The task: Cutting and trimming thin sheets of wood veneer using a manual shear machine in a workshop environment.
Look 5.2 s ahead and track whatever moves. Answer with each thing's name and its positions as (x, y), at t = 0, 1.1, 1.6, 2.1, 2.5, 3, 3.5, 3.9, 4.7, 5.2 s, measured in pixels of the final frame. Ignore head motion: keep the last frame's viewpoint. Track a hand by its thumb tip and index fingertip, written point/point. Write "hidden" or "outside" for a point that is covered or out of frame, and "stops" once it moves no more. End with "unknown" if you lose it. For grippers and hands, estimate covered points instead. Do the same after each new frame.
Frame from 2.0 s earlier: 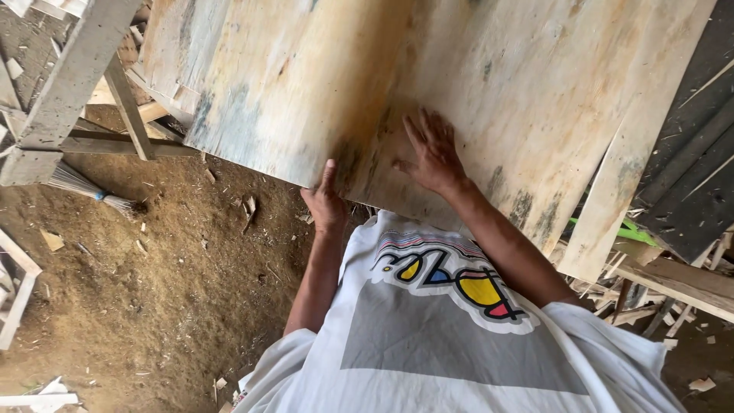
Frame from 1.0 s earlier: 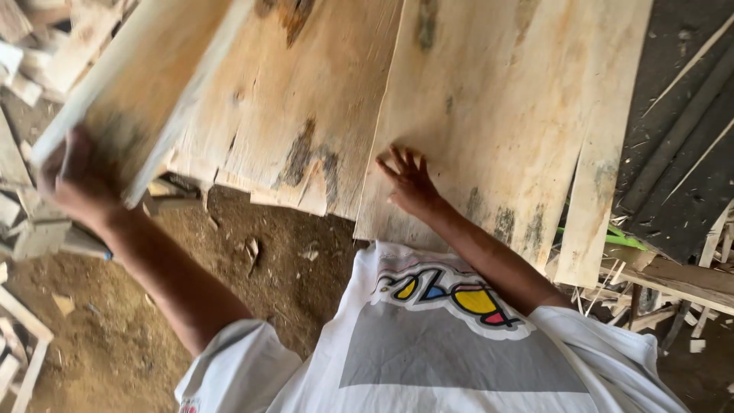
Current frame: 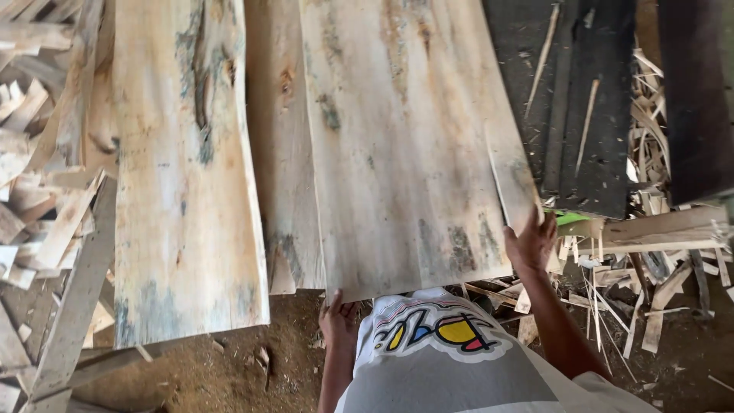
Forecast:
wide split veneer sheet: (407, 132) (511, 111) (509, 117) (506, 119) (539, 100) (602, 79) (511, 118) (481, 122) (484, 124) (506, 117)
green shear blade lever: (705, 98) (705, 98) (705, 98) (705, 98) (705, 98) (705, 98) (705, 98) (705, 98) (728, 116) (725, 115)
left hand: (337, 291)/(340, 289) (408, 226)/(410, 220) (438, 240)/(444, 239) (415, 235)/(417, 239) (438, 236)/(440, 236) (545, 243)/(564, 279) (482, 259)/(488, 257) (466, 263)/(472, 261) (457, 260)/(470, 259) (504, 243)/(492, 220)
right hand: (501, 225)/(534, 199) (584, 237)/(585, 231) (577, 249)/(576, 249) (582, 243)/(579, 238) (621, 200)/(611, 189) (480, 108)/(486, 79) (502, 207)/(519, 183) (568, 239)/(563, 235) (723, 264)/(715, 232) (726, 267)/(718, 234)

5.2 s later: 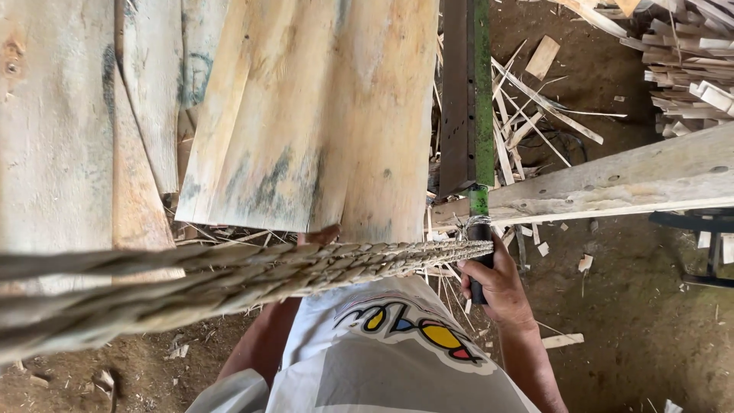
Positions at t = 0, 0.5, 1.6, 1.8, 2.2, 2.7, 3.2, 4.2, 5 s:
wide split veneer sheet: (321, 103) (322, 110) (313, 109) (312, 105) (317, 96) (333, 117) (355, 88) (369, 55) (366, 71)
green shear blade lever: (476, 115) (469, 120) (433, 131) (444, 128) (471, 131) (490, 129) (501, 125) (545, 121) (495, 133)
left hand: (326, 237)/(317, 213) (341, 215)/(339, 222) (314, 183)/(335, 187) (325, 173)/(338, 179) (341, 176)/(342, 173) (323, 251)/(326, 258) (356, 231)/(360, 229) (357, 196)/(351, 185) (355, 203)/(346, 196)
right hand: (461, 262)/(468, 229) (453, 259)/(467, 235) (410, 258)/(419, 245) (429, 260)/(436, 245) (466, 249)/(465, 233) (467, 255)/(471, 235) (461, 264)/(466, 244) (483, 269)/(486, 246) (438, 267)/(457, 249)

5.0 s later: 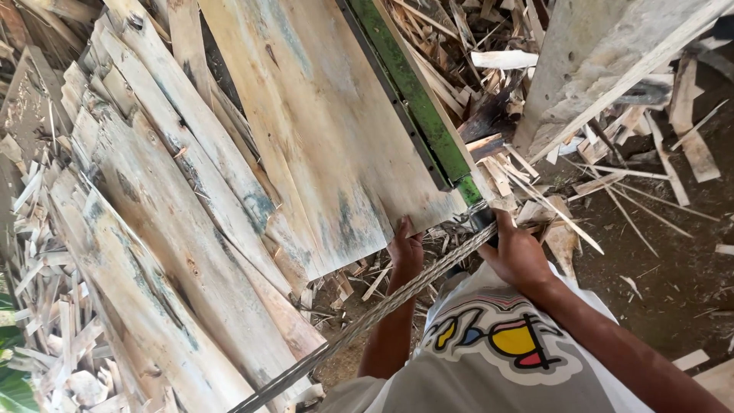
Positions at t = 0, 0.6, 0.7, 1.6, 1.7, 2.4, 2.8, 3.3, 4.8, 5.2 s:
wide split veneer sheet: (327, 126) (338, 134) (341, 138) (343, 179) (339, 168) (343, 133) (329, 131) (338, 135) (331, 122) (329, 116)
green shear blade lever: (419, 103) (425, 100) (426, 98) (414, 103) (401, 96) (396, 86) (387, 89) (395, 79) stops
left hand: (403, 221)/(400, 215) (416, 214)/(418, 211) (423, 213)/(423, 212) (403, 228)/(414, 230) (381, 238)/(390, 236) (403, 255)/(396, 245) (384, 249)/(383, 244) (396, 275)/(399, 268) (403, 253)/(408, 250) (401, 228)/(401, 222)
right hand: (480, 248)/(496, 213) (489, 236)/(496, 199) (493, 233)/(499, 201) (489, 224)/(495, 198) (484, 227)/(490, 204) (482, 242)/(485, 232) (470, 246)/(474, 212) (474, 250)/(475, 215) (471, 244)/(478, 213) (484, 245)/(491, 212)

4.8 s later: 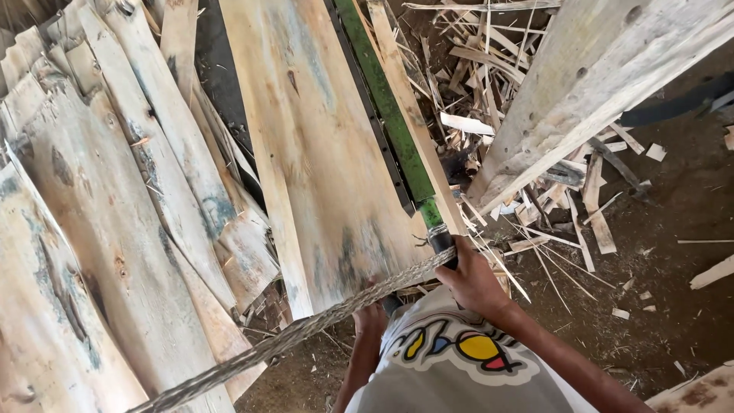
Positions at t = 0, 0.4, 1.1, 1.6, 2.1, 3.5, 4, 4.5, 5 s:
wide split veneer sheet: (321, 149) (322, 143) (311, 123) (312, 130) (334, 120) (334, 164) (333, 166) (321, 153) (329, 158)
green shear blade lever: (390, 120) (392, 119) (398, 129) (397, 137) (409, 122) (393, 128) (398, 129) (384, 125) (398, 130)
left hand: (369, 282)/(373, 280) (372, 255)/(371, 250) (362, 217)/(344, 228) (355, 218)/(347, 217) (332, 217)/(336, 212) (360, 321)/(360, 313) (359, 320)/(355, 313) (368, 328)/(362, 304) (370, 308)/(365, 303)
right hand: (438, 271)/(446, 245) (449, 273)/(457, 245) (451, 276)/(458, 254) (446, 272)/(459, 250) (458, 262)/(463, 244) (444, 273)/(448, 252) (448, 275)/(450, 252) (433, 280)/(438, 258) (442, 280)/(448, 254)

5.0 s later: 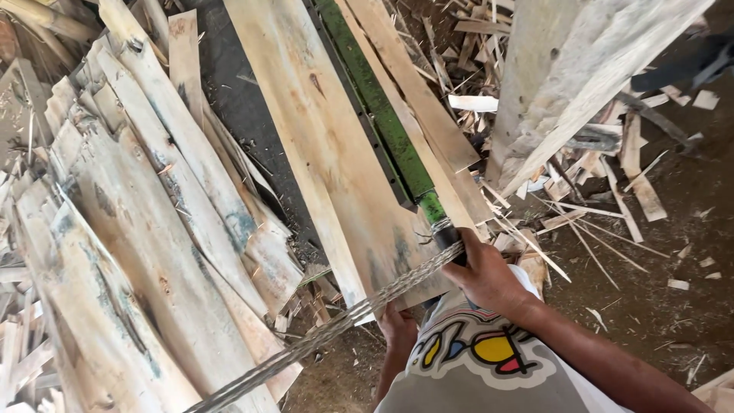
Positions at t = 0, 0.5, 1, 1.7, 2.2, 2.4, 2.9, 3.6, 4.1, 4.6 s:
wide split veneer sheet: (333, 155) (335, 154) (331, 147) (316, 125) (311, 125) (317, 131) (337, 120) (337, 148) (351, 160) (349, 143)
green shear blade lever: (382, 120) (388, 127) (391, 127) (387, 132) (385, 129) (393, 131) (400, 107) (380, 106) (381, 114) (383, 117)
left hand: (392, 298)/(387, 293) (380, 294)/(386, 290) (391, 289)/(397, 285) (355, 222)/(356, 218) (355, 221)/(356, 221) (356, 221)/(360, 220) (336, 221)/(353, 213) (381, 263)/(366, 246) (403, 287)/(382, 264) (403, 286)/(390, 267)
right hand: (445, 267)/(452, 240) (448, 267)/(458, 238) (452, 262)/(467, 236) (450, 266)/(463, 233) (455, 266)/(462, 227) (460, 258)/(471, 230) (477, 245)/(479, 223) (476, 247)/(473, 244) (473, 258)/(470, 238) (459, 266)/(462, 239)

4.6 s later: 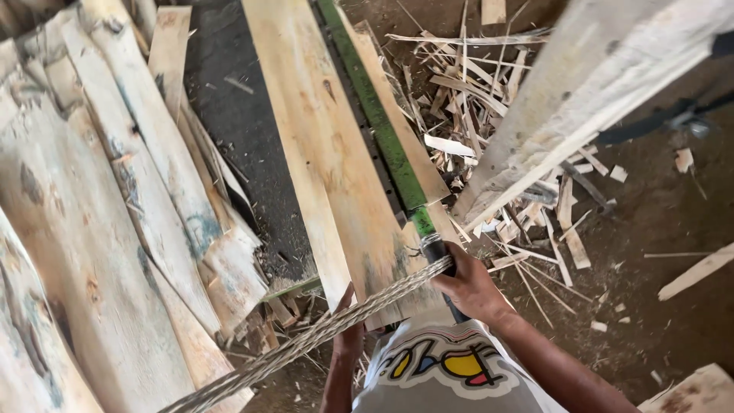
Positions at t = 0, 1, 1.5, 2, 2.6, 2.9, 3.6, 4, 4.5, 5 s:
wide split veneer sheet: (333, 155) (328, 154) (319, 136) (311, 123) (312, 128) (327, 139) (339, 151) (343, 157) (331, 151) (336, 141)
green shear blade lever: (378, 132) (374, 135) (372, 138) (367, 140) (369, 142) (382, 139) (392, 138) (391, 144) (375, 130) (373, 135)
left hand: (366, 301)/(354, 282) (372, 288)/(356, 270) (354, 234)/(337, 219) (348, 234)/(333, 220) (350, 235)/(332, 221) (362, 231)/(345, 215) (376, 228)/(358, 214) (376, 229)/(360, 215) (358, 215)/(320, 223) (334, 212)/(327, 199)
right hand: (432, 279)/(434, 254) (428, 275)/(434, 248) (428, 281)/(434, 256) (420, 279)/(433, 253) (423, 277)/(434, 256) (430, 269)/(443, 247) (465, 255)/(462, 245) (448, 272)/(456, 247) (451, 261)/(450, 249) (442, 270)/(441, 249)

